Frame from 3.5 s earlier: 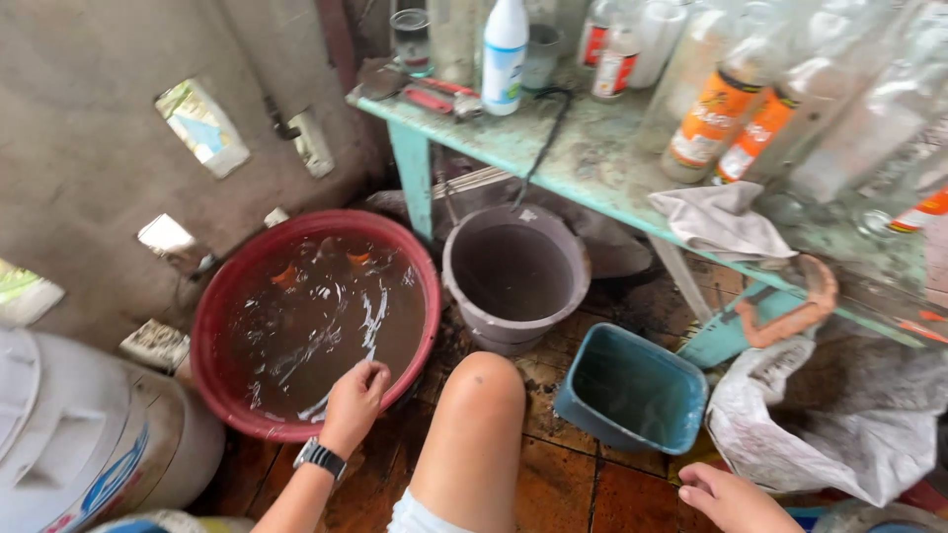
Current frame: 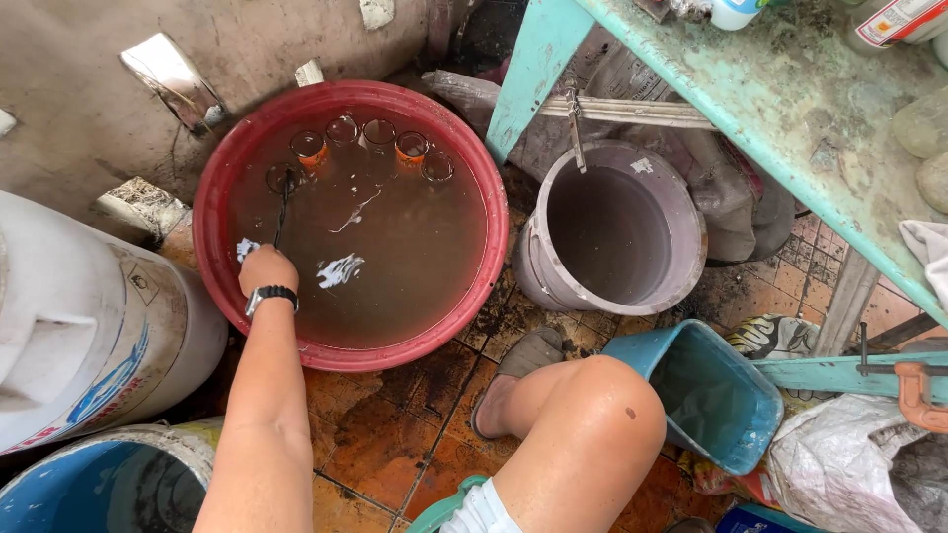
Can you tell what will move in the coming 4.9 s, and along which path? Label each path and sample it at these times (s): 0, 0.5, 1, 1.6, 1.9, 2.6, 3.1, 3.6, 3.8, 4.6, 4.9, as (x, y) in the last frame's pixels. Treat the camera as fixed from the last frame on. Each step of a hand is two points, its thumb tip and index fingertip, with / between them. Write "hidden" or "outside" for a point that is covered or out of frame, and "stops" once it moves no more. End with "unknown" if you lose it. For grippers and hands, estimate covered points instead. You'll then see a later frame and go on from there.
black metal rod with looped end: (281, 215) (266, 201) (229, 192) (394, 150) (703, 131) (853, 121) (888, 145) stops
clear glass bottle with orange label: (936, 181) (936, 181) (936, 181) (936, 181) (936, 181) (936, 181) (936, 181) (936, 181) outside outside outside
left hand: (273, 255)/(274, 262) (256, 240)/(252, 242) (214, 244)/(214, 242) (325, 227)/(329, 211) (556, 186)/(553, 153) (703, 148)/(707, 130) (783, 150)/(764, 96) outside outside outside outside

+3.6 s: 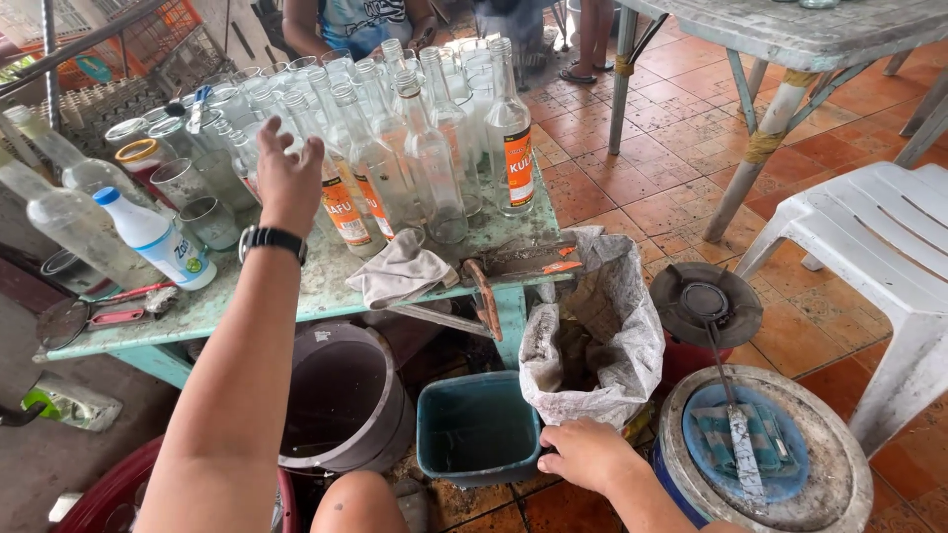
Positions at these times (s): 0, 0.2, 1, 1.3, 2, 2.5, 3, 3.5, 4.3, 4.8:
black metal rod with looped end: (280, 278) (280, 278) (280, 278) (280, 278) (280, 278) (280, 278) (280, 278) (280, 278) (315, 307) (507, 395)
clear glass bottle with orange label: (338, 197) (338, 201) (367, 202) (498, 197) (531, 242) (538, 242) (557, 246) stops
left hand: (316, 140)/(278, 122) (319, 128)/(299, 119) (352, 120)/(329, 123) (505, 123)/(500, 120) (624, 220)/(629, 224) (640, 250)/(648, 220) (448, 385)/(438, 386) (250, 331)/(230, 326) (316, 396)/(328, 393) (516, 463)/(507, 466)
right hand: (542, 463)/(552, 458) (543, 461)/(552, 456) (545, 466)/(557, 464) (542, 461)/(550, 453) (543, 461)/(553, 455) (549, 464)/(553, 452) (540, 445)/(543, 443) (523, 454)/(538, 457) (511, 449)/(507, 441) (517, 479)/(506, 436)

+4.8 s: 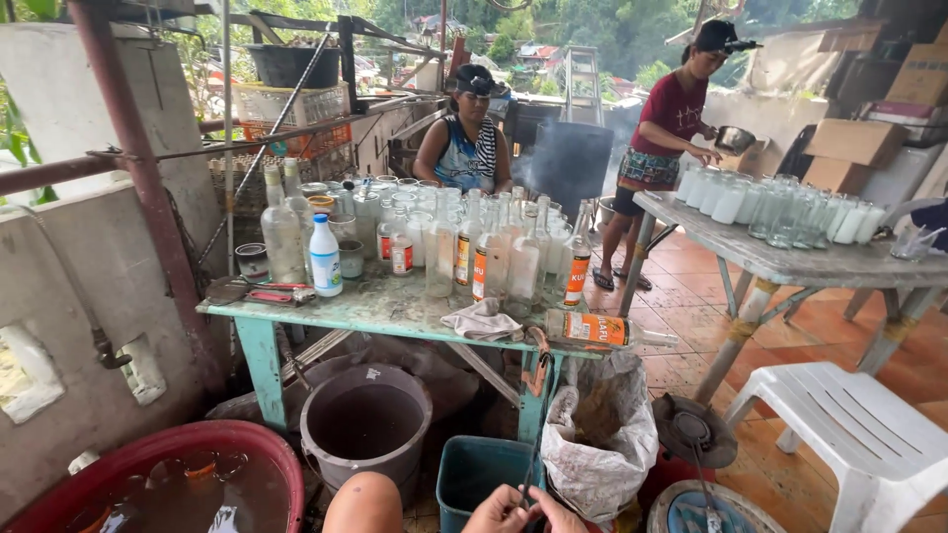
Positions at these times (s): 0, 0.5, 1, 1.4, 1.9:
black metal rod with looped end: (536, 441) (515, 433) (546, 478) (544, 451) (551, 494)
left hand: (529, 507)/(520, 510) (549, 506)/(536, 510) (492, 457)/(491, 460) (476, 366)/(474, 369) (448, 352)/(448, 353)
right hand: (528, 520)/(523, 486) (540, 512)/(538, 491) (565, 521)/(564, 509) (583, 527)/(585, 517) outside

